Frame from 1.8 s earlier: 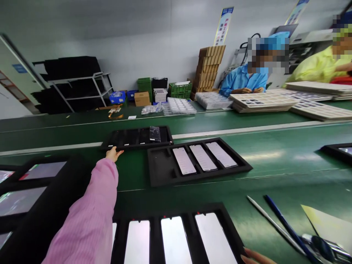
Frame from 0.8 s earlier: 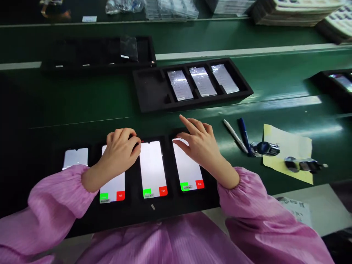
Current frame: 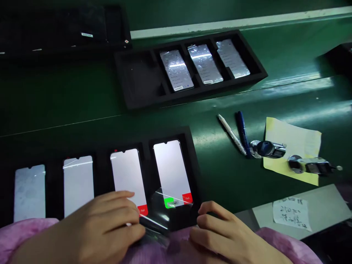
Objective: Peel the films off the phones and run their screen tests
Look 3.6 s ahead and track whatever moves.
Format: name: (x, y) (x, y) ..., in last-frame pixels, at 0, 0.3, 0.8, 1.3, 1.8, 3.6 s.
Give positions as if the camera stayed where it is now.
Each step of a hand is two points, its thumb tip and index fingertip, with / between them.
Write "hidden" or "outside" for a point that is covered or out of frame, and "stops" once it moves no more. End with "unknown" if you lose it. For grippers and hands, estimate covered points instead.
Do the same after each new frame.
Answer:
black foam tray of lit phones: (105, 187) (105, 187) (105, 187) (105, 187) (105, 187) (117, 184)
clear screen film with label: (157, 216) (155, 204) (154, 194) (168, 146) (168, 135) (162, 164)
clear screen film with label: (129, 180) (129, 180) (129, 180) (129, 180) (129, 180) (124, 151)
left hand: (130, 228)/(148, 235) (123, 204)/(137, 210) (120, 186)/(137, 187) unknown
right hand: (204, 251)/(194, 256) (183, 198)/(176, 182) (200, 224)/(180, 219) (174, 132)/(172, 132) (178, 122)/(176, 122) (130, 142)/(130, 142)

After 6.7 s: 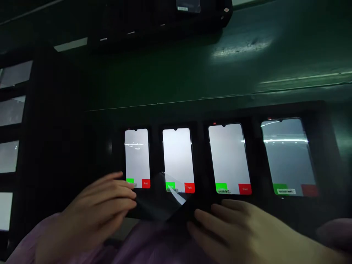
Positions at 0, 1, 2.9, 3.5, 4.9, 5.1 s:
clear screen film with label: (164, 195) (181, 128) (178, 157) stops
clear screen film with label: (137, 158) (137, 158) (118, 185) (123, 160) (127, 139) (128, 129)
left hand: (125, 202)/(139, 205) (127, 137)/(127, 133) (89, 178)/(94, 180) (110, 131)/(120, 129) (122, 137)/(134, 130) (123, 137)/(135, 129)
right hand: (203, 232)/(191, 222) (197, 118)/(201, 118) (154, 211)/(144, 205) (138, 208)/(140, 203) (142, 133)/(144, 134) (145, 123)/(147, 125)

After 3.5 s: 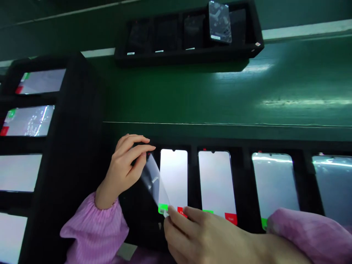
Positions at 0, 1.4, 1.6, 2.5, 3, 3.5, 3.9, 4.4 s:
clear screen film with label: (156, 183) (172, 166) (175, 154) (175, 163) (180, 185) stops
left hand: (143, 150)/(154, 149) (150, 154)/(163, 148) (151, 155)/(164, 147) (147, 203)/(163, 194) (147, 229)/(162, 218) (155, 212)/(161, 200) (159, 193)/(153, 179) (195, 208)/(197, 187)
right hand: (173, 243)/(173, 236) (187, 161)/(189, 162) (192, 152)/(194, 153) (190, 163)/(194, 161) (246, 262)/(232, 232) outside outside (272, 223)/(280, 198)

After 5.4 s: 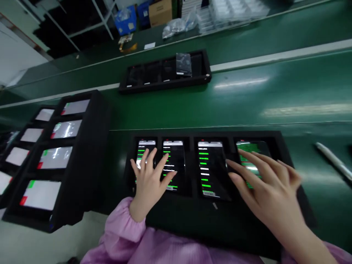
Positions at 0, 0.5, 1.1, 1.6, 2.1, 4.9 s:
smartphone: (213, 169) (213, 169) (213, 169) (213, 169) (213, 169) (148, 127)
left hand: (172, 170)/(169, 155) (143, 167)/(138, 155) (141, 172)/(134, 159) (178, 179)/(176, 168) (197, 169)/(192, 157) (148, 125)/(149, 122)

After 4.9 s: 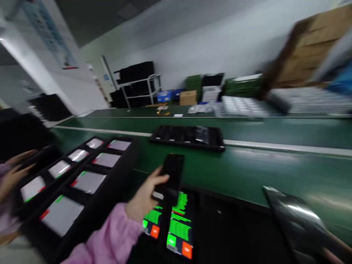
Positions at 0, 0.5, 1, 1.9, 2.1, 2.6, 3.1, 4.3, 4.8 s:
smartphone: (169, 178) (178, 134) (179, 134) stops
smartphone: hidden (233, 141) (229, 140) (222, 139) stops
left hand: (170, 177)/(170, 174) (177, 126)/(176, 128) (185, 128)/(181, 128) (145, 239)/(153, 227) (143, 256)/(151, 238) (155, 222)/(161, 212) (149, 235)/(150, 212) unknown

